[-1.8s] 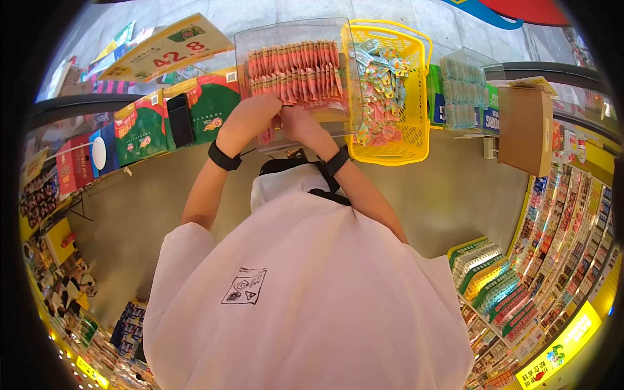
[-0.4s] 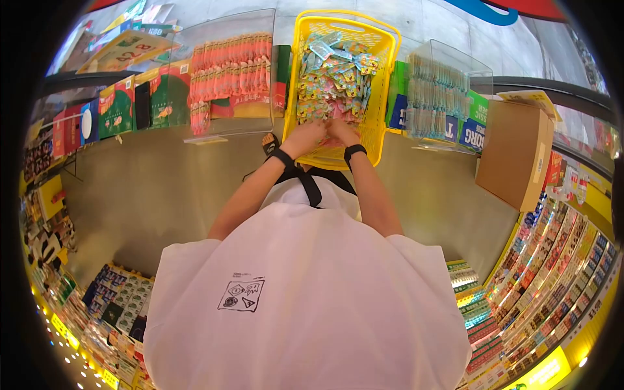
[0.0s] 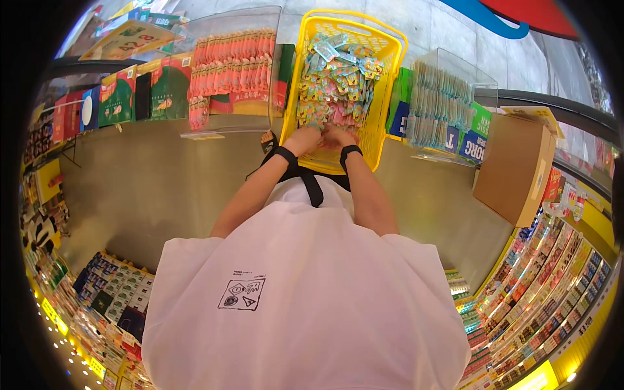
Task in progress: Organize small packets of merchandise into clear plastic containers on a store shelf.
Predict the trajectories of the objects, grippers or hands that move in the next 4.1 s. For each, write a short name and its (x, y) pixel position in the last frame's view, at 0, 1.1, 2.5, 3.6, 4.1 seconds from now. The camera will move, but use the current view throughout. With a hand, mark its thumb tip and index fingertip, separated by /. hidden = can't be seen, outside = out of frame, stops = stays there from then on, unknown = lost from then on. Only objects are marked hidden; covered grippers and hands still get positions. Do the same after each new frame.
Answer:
small bunch of pink snack packets: hidden (326, 137) (333, 123) (328, 119) (335, 123)
left hand: (318, 139)/(315, 136) (308, 140)/(310, 135) (317, 120)/(316, 107) (328, 119)/(322, 109) (316, 130)/(311, 127)
right hand: (319, 139)/(317, 126) (317, 130)/(322, 131) (346, 127)/(347, 112) (333, 125)/(340, 121) (337, 131)/(343, 122)

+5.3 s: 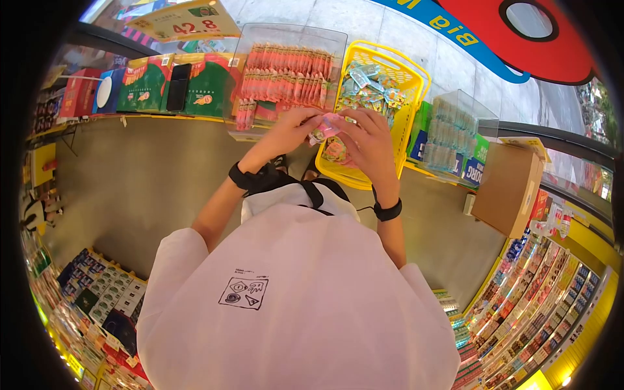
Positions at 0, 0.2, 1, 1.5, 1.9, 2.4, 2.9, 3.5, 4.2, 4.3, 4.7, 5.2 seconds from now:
small bunch of pink snack packets: (327, 127) (308, 122) hidden hidden hidden hidden (252, 120) stops
left hand: (321, 116)/(328, 115) (308, 112)/(313, 114) (246, 114)/(252, 110) (247, 105)/(248, 106) (247, 113)/(248, 112) (247, 110)/(249, 104) stops
right hand: (345, 132)/(336, 117) (329, 127)/(320, 116) (265, 110)/(267, 112) (256, 118)/(259, 115) (264, 119)/(260, 111) (267, 119)/(264, 111) (264, 116)/(259, 111) (264, 114)/(262, 106) (258, 114)/(262, 109) (259, 114)/(262, 109) (263, 112)/(261, 107) (263, 112)/(260, 107)

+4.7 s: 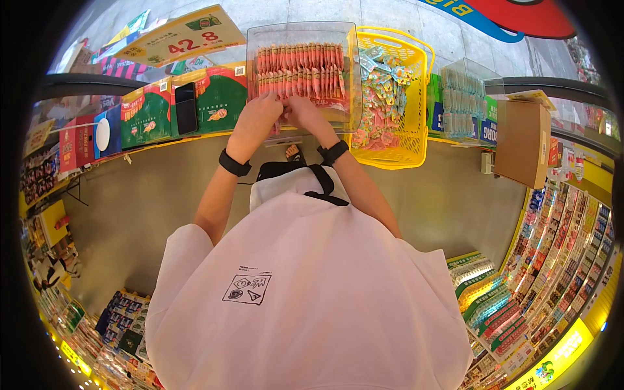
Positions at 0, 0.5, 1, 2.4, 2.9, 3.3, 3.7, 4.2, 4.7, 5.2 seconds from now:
small bunch of pink snack packets: hidden hidden hidden hidden hidden hidden (404, 127) (395, 122) (354, 107) (293, 108)
left hand: (273, 111)/(275, 109) (274, 112)/(275, 108) (273, 112)/(275, 108) (375, 144)/(382, 137) (366, 139)/(370, 134) (369, 137)/(374, 130) (406, 146)/(417, 127) (383, 126)/(394, 115) (341, 109)/(352, 97) (275, 102)/(278, 98)
right hand: (286, 114)/(282, 110) (286, 114)/(281, 110) (283, 114)/(284, 109) (378, 130)/(374, 123) (368, 143)/(359, 134) (365, 139)/(365, 138) (397, 125)/(392, 118) (399, 123)/(394, 118) (355, 112)/(356, 105) (293, 103)/(303, 105)

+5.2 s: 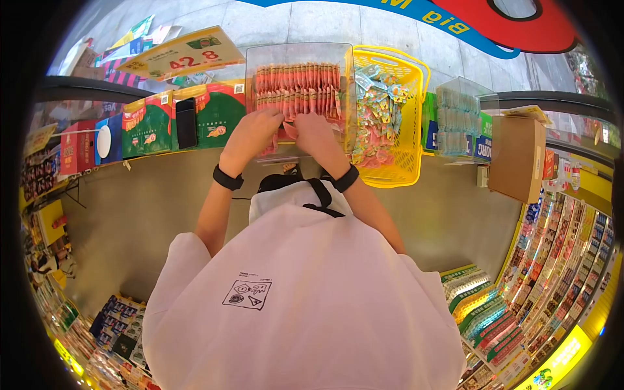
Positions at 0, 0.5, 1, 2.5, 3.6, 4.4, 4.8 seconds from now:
small bunch of pink snack packets: (290, 130) (280, 140) stops
left hand: (272, 124)/(275, 120) (274, 127)/(273, 127) stops
right hand: (290, 124)/(299, 126) (285, 142)/(285, 137) (285, 136)/(283, 130) stops

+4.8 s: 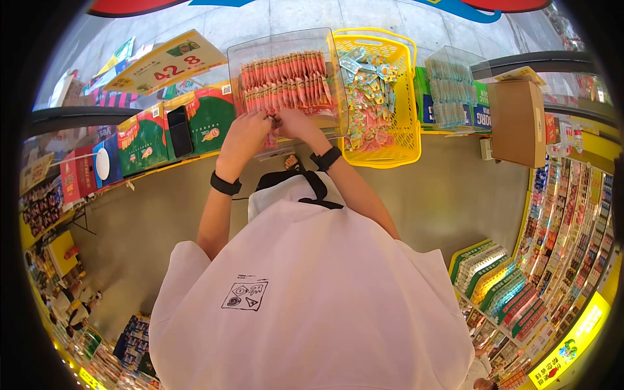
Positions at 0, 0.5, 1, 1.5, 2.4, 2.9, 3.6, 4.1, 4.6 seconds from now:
left hand: (261, 127)/(266, 123) (259, 127)/(265, 124) (260, 130)/(265, 125) (263, 132)/(268, 126) (264, 132)/(269, 125) (263, 134)/(269, 125) (303, 124)/(308, 114) (374, 129)/(380, 118) (372, 133)/(376, 125)
right hand: (275, 132)/(278, 124) (277, 128)/(277, 121) (281, 126)/(278, 120) (283, 126)/(280, 123) (271, 128)/(276, 125) (273, 126)/(276, 120) (302, 112)/(294, 104) (386, 109)/(384, 101) (370, 138)/(366, 133)

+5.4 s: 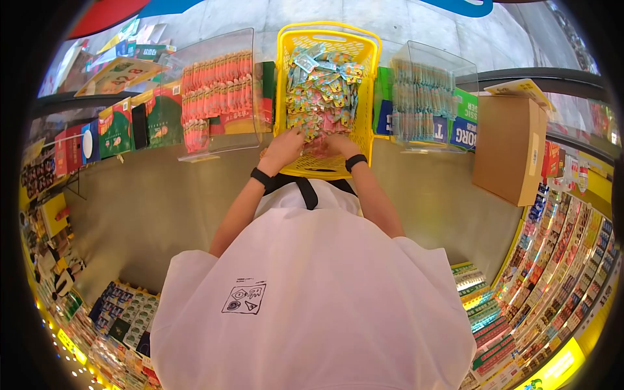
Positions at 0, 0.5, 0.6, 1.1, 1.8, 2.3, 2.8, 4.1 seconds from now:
small bunch of pink snack packets: (318, 146) (317, 145) (315, 146) (289, 149) (219, 129) (205, 132) stops
left hand: (299, 141)/(299, 137) (307, 150)/(306, 133) (307, 148)/(306, 129) (280, 150)/(281, 145) (215, 144)/(212, 139) (196, 139)/(194, 139) (194, 143)/(191, 148) (196, 140)/(191, 147)
right hand: (325, 148)/(323, 145) (332, 147)/(324, 145) (331, 147)/(324, 144) (302, 144)/(302, 136) (218, 122)/(223, 128) (211, 126)/(220, 125) stops

